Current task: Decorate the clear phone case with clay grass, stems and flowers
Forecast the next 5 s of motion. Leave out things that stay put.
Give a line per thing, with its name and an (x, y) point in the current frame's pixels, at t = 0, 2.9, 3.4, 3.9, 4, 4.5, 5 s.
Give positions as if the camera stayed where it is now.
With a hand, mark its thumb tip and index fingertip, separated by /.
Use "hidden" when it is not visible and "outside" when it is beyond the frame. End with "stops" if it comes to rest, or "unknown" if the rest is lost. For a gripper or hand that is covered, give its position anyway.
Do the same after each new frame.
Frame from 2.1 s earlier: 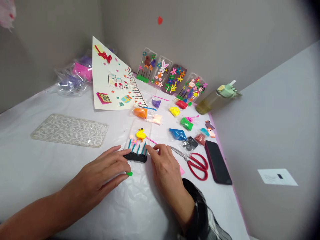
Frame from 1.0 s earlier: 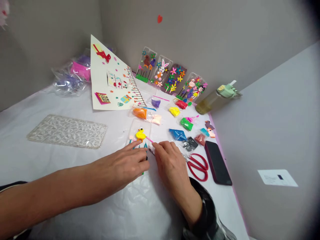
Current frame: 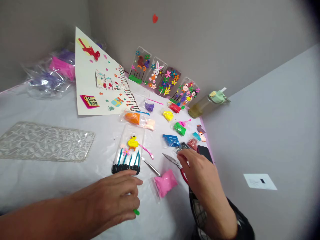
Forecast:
red-handled scissors: (181, 167) hidden hidden hidden (145, 181) (145, 179) (145, 178)
small green clay piece: (137, 212) (131, 190) (132, 185) hidden hidden hidden hidden
left hand: (138, 211)/(133, 216) (130, 184)/(126, 192) (132, 176)/(128, 188) (132, 176)/(127, 188) (132, 176)/(127, 187) stops

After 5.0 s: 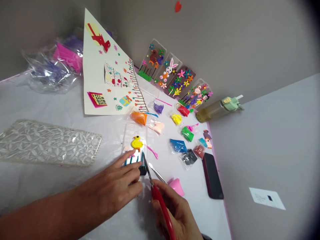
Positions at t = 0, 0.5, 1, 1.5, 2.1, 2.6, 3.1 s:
red-handled scissors: (155, 193) (155, 192) (160, 190) (190, 191) (191, 197) stops
left hand: (139, 186)/(135, 194) (138, 185)/(134, 195) (139, 184)/(133, 196) (133, 186)/(134, 199) (139, 195)/(139, 199) (139, 196)/(138, 199) (137, 195)/(136, 198)
right hand: (150, 194)/(146, 184) (153, 193)/(147, 183) (166, 189)/(152, 183) (191, 195)/(191, 183) (217, 173)/(212, 170) (205, 140)/(207, 138) (206, 141)/(208, 140)

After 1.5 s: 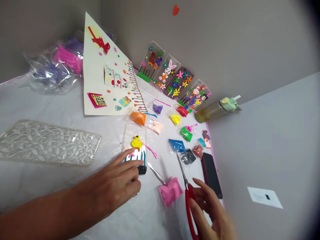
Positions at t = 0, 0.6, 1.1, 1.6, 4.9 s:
red-handled scissors: (188, 190) (190, 197) stops
left hand: (132, 185)/(133, 198) (138, 193)/(138, 197) (137, 194)/(136, 198) (136, 193)/(135, 197) (143, 198)/(137, 196)
right hand: (189, 194)/(189, 183) (216, 172)/(210, 170) (203, 140)/(206, 138) (205, 142)/(207, 140) unknown

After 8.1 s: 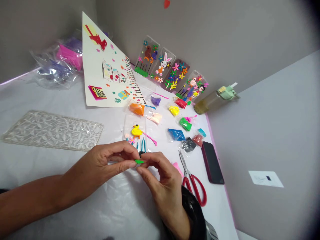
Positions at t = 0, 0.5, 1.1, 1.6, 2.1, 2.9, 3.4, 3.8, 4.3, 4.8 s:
small green clay piece: (139, 162) (139, 162) (140, 166) (138, 169) (140, 164) (140, 165) (140, 164) (139, 163) stops
left hand: (139, 163)/(137, 164) (138, 163)/(137, 165) (139, 166)/(134, 168) (140, 170)/(134, 171) (139, 166)/(138, 168) (138, 164)/(136, 166) (138, 163)/(137, 166) (139, 164)/(136, 166) (137, 163)/(136, 164) (140, 162)/(135, 163)
right hand: (136, 165)/(138, 161) (136, 163)/(136, 164) (137, 164)/(137, 168) (136, 169)/(134, 173) (135, 164)/(137, 168) (138, 166)/(136, 171) (137, 166)/(136, 170) (137, 163)/(136, 169) stops

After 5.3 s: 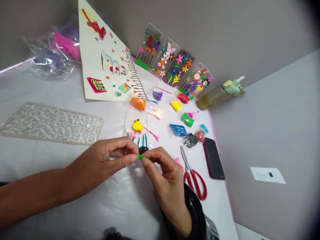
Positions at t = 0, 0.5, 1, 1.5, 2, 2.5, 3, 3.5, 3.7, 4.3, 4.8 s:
left hand: (142, 156)/(136, 161) (137, 158)/(139, 161) (134, 156)/(139, 161) (137, 155)/(141, 157) (137, 156)/(141, 155) (138, 154)/(140, 157) (137, 154)/(141, 157) (137, 156)/(142, 152) (136, 155)/(140, 148) (136, 156)/(142, 145) (137, 154)/(141, 145)
right hand: (140, 158)/(138, 162) (139, 157)/(139, 162) (136, 159)/(138, 162) (134, 157)/(137, 160) (136, 157)/(137, 161) (143, 151)/(137, 161) (140, 152)/(136, 163) (139, 153)/(138, 162) (141, 154)/(139, 159) (138, 157)/(136, 161) (138, 157)/(138, 158)

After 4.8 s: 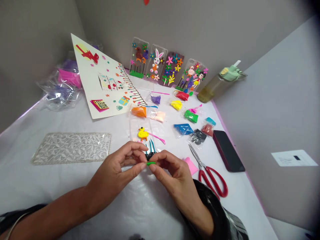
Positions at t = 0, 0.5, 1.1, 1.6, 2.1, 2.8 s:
left hand: (146, 162)/(148, 152) (148, 163)/(146, 154) (147, 162)/(146, 154) (143, 162)/(149, 166) (146, 164)/(149, 170) (146, 163)/(148, 166)
right hand: (148, 164)/(148, 165) (147, 164)/(146, 161) (145, 168)/(147, 167) (144, 165)/(148, 170) (144, 166)/(147, 172) (145, 166)/(149, 166)

